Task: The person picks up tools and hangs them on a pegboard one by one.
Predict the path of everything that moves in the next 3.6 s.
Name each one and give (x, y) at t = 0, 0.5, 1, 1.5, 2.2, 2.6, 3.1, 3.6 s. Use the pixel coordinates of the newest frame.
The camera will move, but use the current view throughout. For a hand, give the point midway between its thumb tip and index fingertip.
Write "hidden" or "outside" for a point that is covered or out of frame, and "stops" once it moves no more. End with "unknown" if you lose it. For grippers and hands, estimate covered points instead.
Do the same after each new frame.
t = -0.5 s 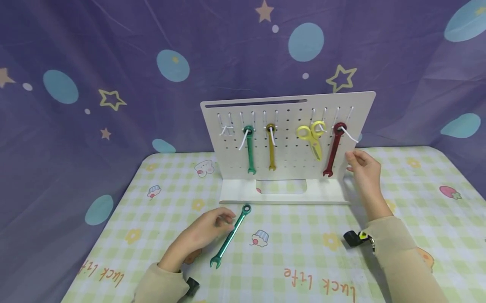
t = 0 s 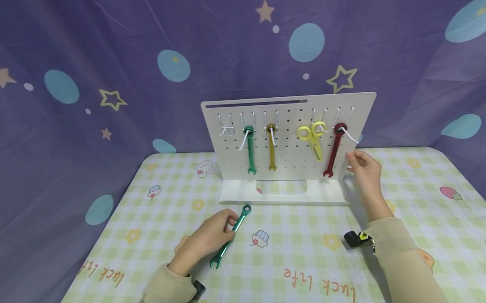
large green ratchet wrench: (231, 237) (230, 234) (224, 227) (219, 211) (216, 174) (217, 163) (218, 158) (221, 155)
left hand: (230, 226) (229, 230) (226, 224) (220, 206) (215, 169) (215, 158) (216, 153) (219, 149)

